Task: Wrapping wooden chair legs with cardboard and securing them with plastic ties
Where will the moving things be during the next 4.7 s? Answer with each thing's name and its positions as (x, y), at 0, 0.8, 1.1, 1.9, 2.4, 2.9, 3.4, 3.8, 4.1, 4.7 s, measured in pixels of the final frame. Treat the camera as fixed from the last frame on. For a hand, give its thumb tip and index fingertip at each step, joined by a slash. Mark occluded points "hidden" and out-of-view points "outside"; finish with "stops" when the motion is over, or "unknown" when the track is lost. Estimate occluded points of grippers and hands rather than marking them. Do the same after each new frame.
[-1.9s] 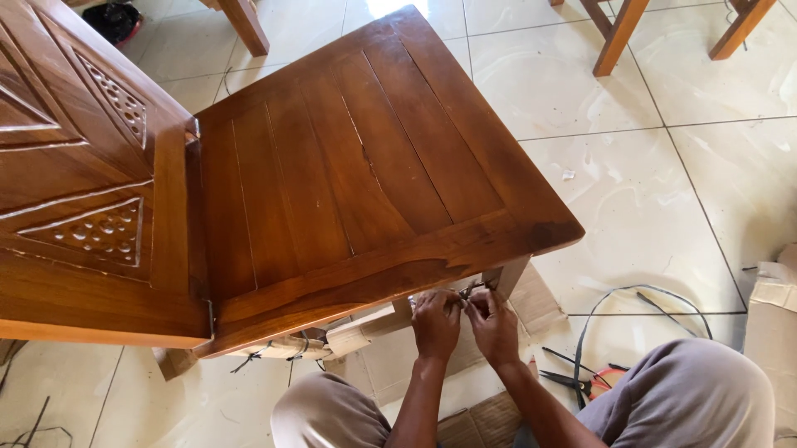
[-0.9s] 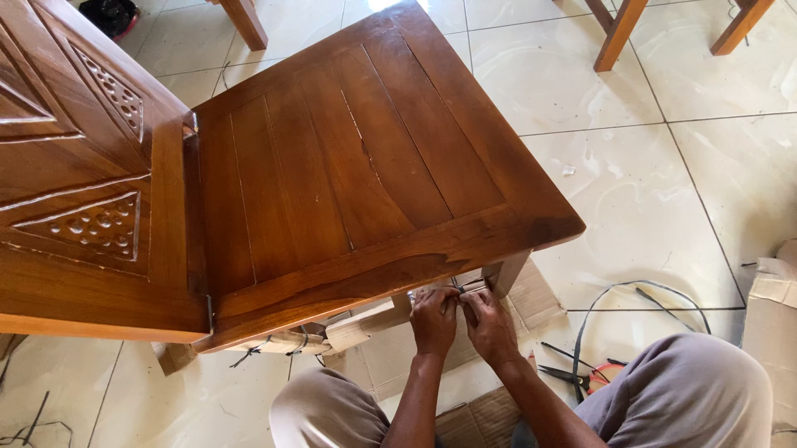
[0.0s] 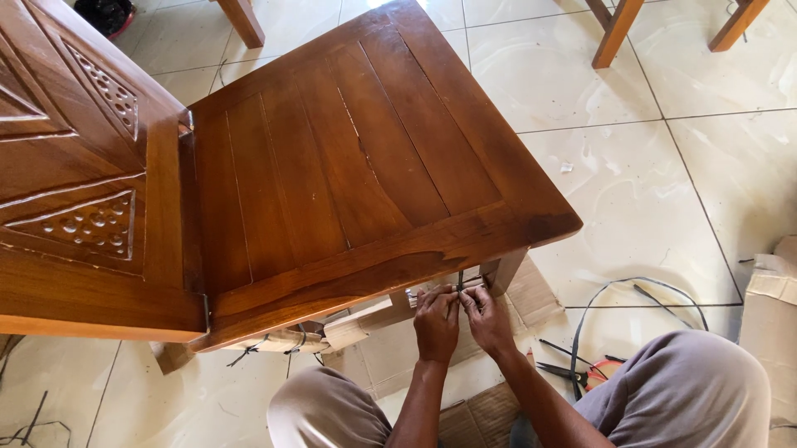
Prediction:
folded cardboard strip: (364, 321) (364, 321) (364, 321) (364, 321) (410, 314) stops
left hand: (459, 301)/(460, 298) (449, 291)/(450, 287) (450, 289)/(448, 287) (453, 290)/(450, 287) (399, 324)/(385, 307) (389, 323)/(383, 309) (392, 323)/(383, 309) (390, 323)/(383, 313) (387, 323)/(377, 316) (387, 317)/(381, 315)
right hand: (462, 293)/(460, 299) (465, 303)/(467, 305) (468, 309)/(472, 315) (463, 344)/(471, 360) (475, 398)/(487, 402) (488, 413)/(498, 416) stops

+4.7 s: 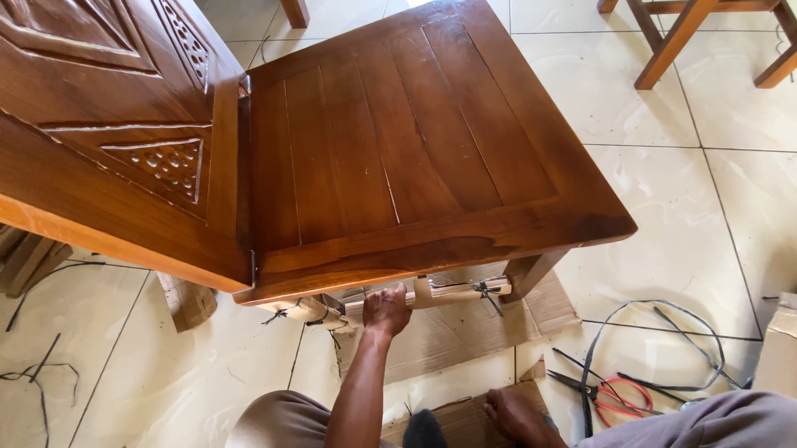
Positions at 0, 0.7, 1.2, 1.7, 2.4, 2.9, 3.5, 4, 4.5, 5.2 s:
left hand: (402, 300)/(397, 297) (395, 305)/(396, 283) (398, 331)/(384, 321) (357, 294)/(367, 301) (350, 327)/(361, 317) (363, 325)/(346, 321) (366, 318)/(351, 308) (347, 300)/(360, 292) (354, 290)/(367, 292) (366, 291)/(374, 292)
right hand: (485, 409)/(494, 413) (443, 329)/(418, 310) (408, 305)/(398, 293) (410, 306)/(399, 294) (404, 303)/(398, 289) (404, 302)/(397, 288) (405, 299)/(399, 286) (405, 298)/(396, 284) (401, 300)/(395, 286) (398, 328)/(392, 303)

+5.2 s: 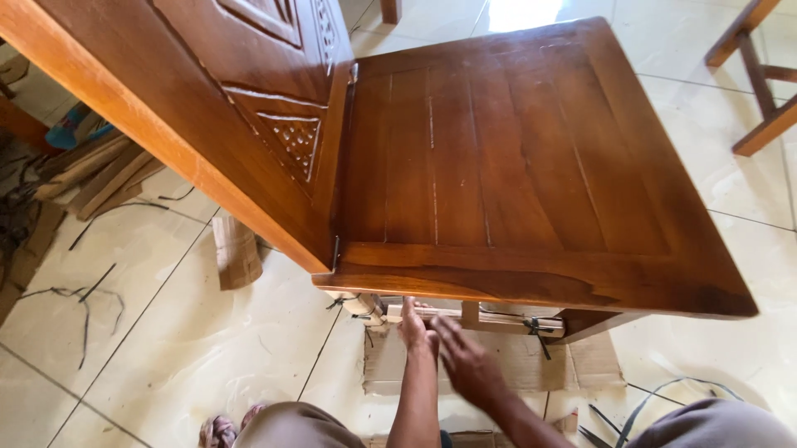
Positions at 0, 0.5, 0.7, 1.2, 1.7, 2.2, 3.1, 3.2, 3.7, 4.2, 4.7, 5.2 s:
black plastic tie: hidden hidden hidden hidden hidden hidden hidden hidden hidden hidden (650, 434) outside
thin black plastic strip: (606, 421) (606, 421) (606, 421) (606, 421) (606, 421) (606, 421) (600, 434) (594, 430) (601, 435) (561, 394) (504, 389) (504, 389)
left hand: (407, 298)/(414, 302) (405, 297)/(416, 306) (405, 298)/(416, 304) (429, 333)/(438, 332) (570, 404)/(575, 416) outside (622, 426)/(629, 431) (619, 413)/(624, 415) (627, 441)/(631, 442) outside/(628, 447) (635, 443)/outside outside
right hand: (439, 346)/(438, 320) (487, 442)/(481, 418) outside/(498, 437) outside outside outside outside outside outside outside outside outside

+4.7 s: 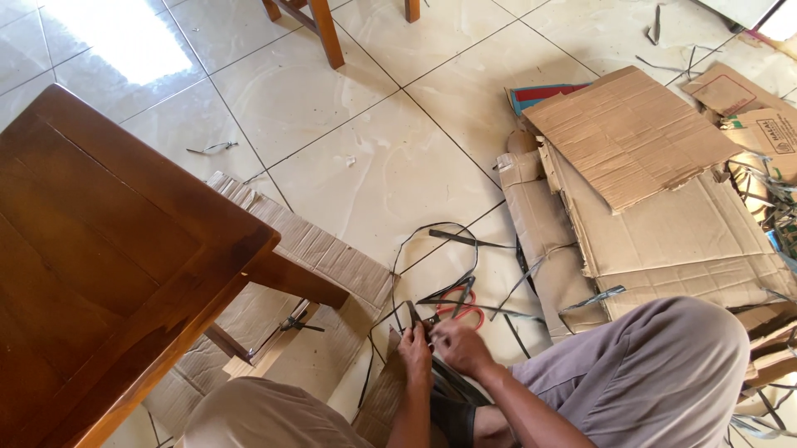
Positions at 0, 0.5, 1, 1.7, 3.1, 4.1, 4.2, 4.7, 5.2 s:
folded cardboard strip: (247, 368) (247, 368) (247, 368) (247, 368) (219, 367) (221, 371) (221, 371) (219, 372) (235, 369)
black plastic tie: (412, 314) (426, 323) (405, 314) (348, 361) (215, 438) (191, 436) (190, 439) (191, 437) (213, 427)
left hand: (418, 324)/(427, 329) (426, 331)/(420, 330) (403, 317)/(413, 314) (362, 372)/(368, 370) (219, 441)/(229, 425) outside/(164, 425) outside/(164, 428) (172, 436)/(172, 429) outside/(166, 434)
right hand: (440, 336)/(436, 334) (509, 289)/(513, 279) (415, 336)/(413, 333) (355, 367)/(359, 367) (165, 422)/(154, 410) (162, 432)/(173, 417) (164, 431)/(171, 419) (164, 430)/(163, 425) (212, 387)/(201, 398)

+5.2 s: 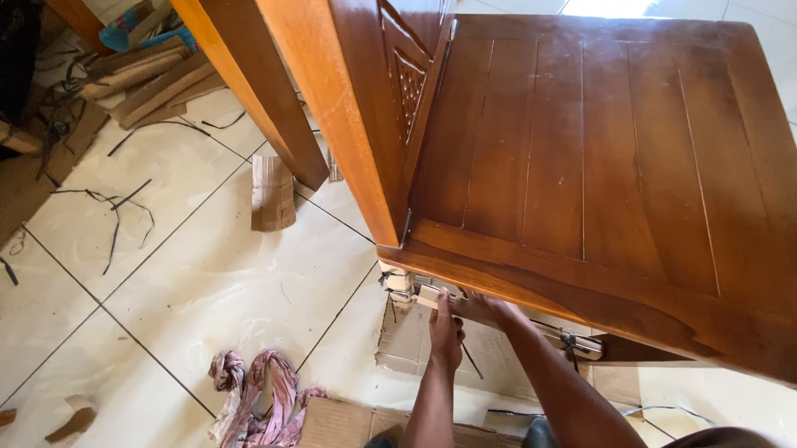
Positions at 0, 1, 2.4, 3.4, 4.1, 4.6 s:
folded cardboard strip: (502, 319) (501, 318) (511, 333) stops
left hand: (439, 293)/(454, 305) (442, 296)/(451, 306) (446, 326)/(453, 328) (450, 339)/(452, 340) (448, 338)/(448, 338) (442, 320)/(449, 325)
right hand: (468, 299)/(458, 296) (440, 292)/(446, 295) (471, 340)/(458, 336) (455, 327)/(455, 322) (450, 338)/(449, 324) (453, 333)/(450, 332)

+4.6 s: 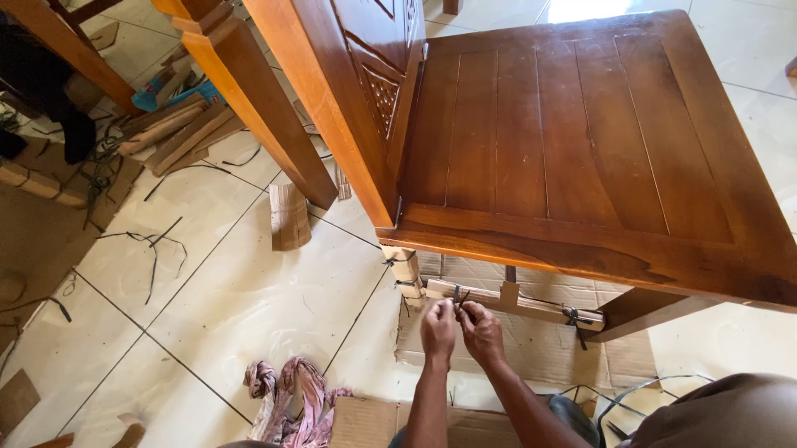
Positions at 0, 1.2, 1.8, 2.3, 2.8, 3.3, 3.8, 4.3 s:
left hand: (446, 300)/(454, 305) (445, 304)/(437, 299) (446, 289)/(446, 287) (457, 278)/(456, 283) (455, 279)/(451, 284) (455, 287)/(456, 278) (451, 293)/(447, 278) (453, 292)/(448, 277)
right hand: (458, 311)/(455, 312) (452, 310)/(449, 309) (454, 315)/(456, 313) (460, 320)/(458, 317) (463, 324)/(461, 325) (468, 327)/(460, 323) (458, 324)/(464, 300) (459, 305)/(456, 298)

